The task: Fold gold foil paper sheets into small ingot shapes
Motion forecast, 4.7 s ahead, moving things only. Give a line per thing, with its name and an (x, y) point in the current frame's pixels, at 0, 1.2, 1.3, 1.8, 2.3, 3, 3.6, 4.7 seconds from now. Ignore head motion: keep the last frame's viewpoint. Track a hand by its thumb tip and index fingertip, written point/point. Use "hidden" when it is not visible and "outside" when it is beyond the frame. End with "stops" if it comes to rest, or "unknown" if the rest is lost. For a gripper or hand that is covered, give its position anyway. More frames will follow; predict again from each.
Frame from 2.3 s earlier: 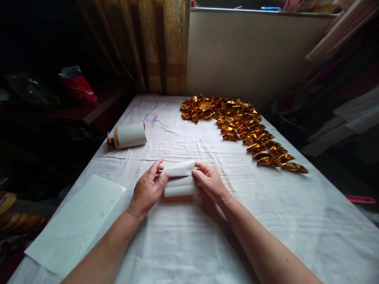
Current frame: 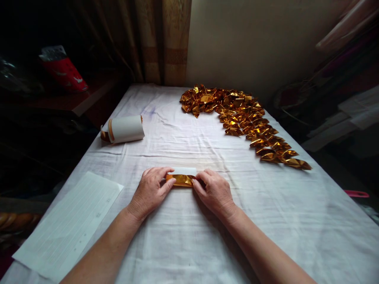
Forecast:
left hand: (173, 180)/(174, 173) (192, 198)/(196, 185) (191, 199)/(195, 185) (189, 198)/(193, 184) (187, 198)/(192, 184) (183, 199)/(190, 186) (169, 200)/(174, 187) (180, 197)/(185, 193)
right hand: (195, 180)/(196, 183) (195, 180)/(198, 185) (194, 179)/(198, 185) (195, 179)/(198, 185) (196, 179)/(197, 182) (194, 181)/(196, 182) (196, 182)/(190, 175) (191, 185)/(192, 169)

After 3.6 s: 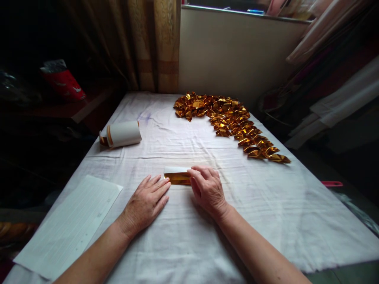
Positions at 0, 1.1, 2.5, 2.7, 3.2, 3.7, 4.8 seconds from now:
gold foil paper sheet with white back: (177, 177) (182, 178) (180, 178) (182, 176) (187, 177) (186, 176) (179, 176)
left hand: (167, 197)/(171, 185) (176, 193)/(181, 189) (175, 179)/(176, 174) (174, 178)/(177, 166) (178, 185)/(186, 177) (178, 179)/(182, 173) (168, 168)/(165, 158)
right hand: (190, 179)/(185, 173) (187, 183)/(187, 168) (187, 184)/(181, 177) (187, 184)/(182, 177) (190, 187)/(183, 180) (192, 184)/(185, 180) (198, 186)/(192, 185)

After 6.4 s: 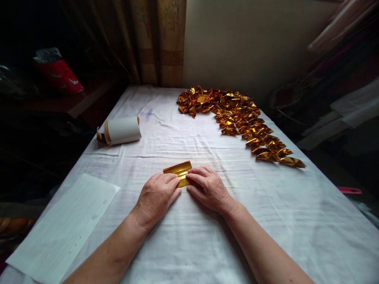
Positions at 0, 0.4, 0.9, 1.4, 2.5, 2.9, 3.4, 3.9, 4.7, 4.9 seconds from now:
left hand: (180, 188)/(180, 184) (181, 186)/(179, 185) (181, 185)/(180, 183) (180, 187)/(179, 180) (175, 184)/(176, 180) (175, 182)/(177, 177) (177, 178)/(176, 176) (173, 181)/(173, 181) (167, 177)/(162, 181) (167, 177)/(163, 181)
right hand: (189, 185)/(185, 178) (187, 185)/(184, 177) (189, 177)/(185, 175) (197, 179)/(193, 173) (190, 180)/(187, 175) (188, 174)/(186, 172) (189, 171)/(187, 172) (188, 178)/(186, 179) (191, 172)/(194, 176) (190, 171)/(194, 176)

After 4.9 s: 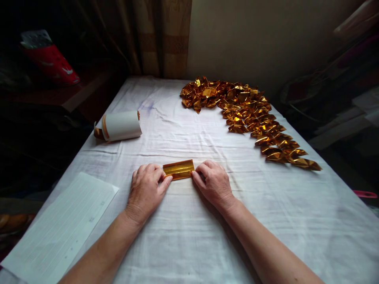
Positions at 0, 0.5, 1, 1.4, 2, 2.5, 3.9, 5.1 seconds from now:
gold foil paper sheet with white back: (178, 170) (178, 170) (178, 171) (177, 170) (178, 169) (181, 168) (169, 172) (173, 175)
left hand: (169, 177)/(164, 181) (167, 176)/(165, 180) (167, 176)/(164, 180) (168, 177)/(163, 180) (166, 176)/(163, 177) (180, 174)/(166, 171) (153, 178)/(151, 173) (156, 175)/(152, 162)
right hand: (194, 171)/(197, 176) (193, 171)/(197, 175) (193, 170)/(197, 176) (193, 171)/(190, 173) (189, 170)/(194, 171) (196, 168)/(198, 170) (181, 192)/(174, 179) (190, 178)/(185, 169)

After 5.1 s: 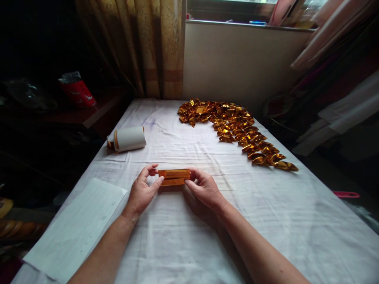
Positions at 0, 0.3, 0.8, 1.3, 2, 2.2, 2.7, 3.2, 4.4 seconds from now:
gold foil paper sheet with white back: (174, 177) (178, 164) (175, 166) (176, 179) (182, 184) stops
left hand: (160, 177)/(156, 167) (169, 184)/(172, 176) (168, 180)/(169, 177) (164, 182)/(172, 178) (174, 198)/(175, 198) (173, 194)/(172, 197) (176, 192)/(170, 198) (175, 193)/(170, 196) (174, 195)/(171, 189)
right hand: (188, 180)/(183, 172) (188, 171)/(186, 165) (176, 182)/(169, 177) (188, 178)/(183, 179) (193, 193)/(191, 194) (193, 190)/(194, 193) (193, 188)/(198, 193) (196, 186)/(194, 184) (196, 188)/(196, 179)

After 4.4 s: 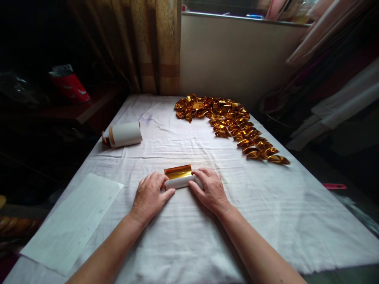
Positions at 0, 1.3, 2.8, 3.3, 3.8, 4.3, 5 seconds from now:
gold foil paper sheet with white back: (179, 177) (178, 184) (174, 181) (170, 179) (168, 176) stops
left hand: (170, 189)/(168, 183) (170, 184)/(168, 184) (167, 186)/(170, 180) (168, 194)/(170, 186) (160, 181)/(162, 179) (162, 183)/(164, 183) (163, 183)/(165, 183)
right hand: (192, 182)/(192, 173) (193, 183)/(189, 176) (194, 187)/(181, 181) (180, 187)/(176, 186) (177, 176)/(179, 179) stops

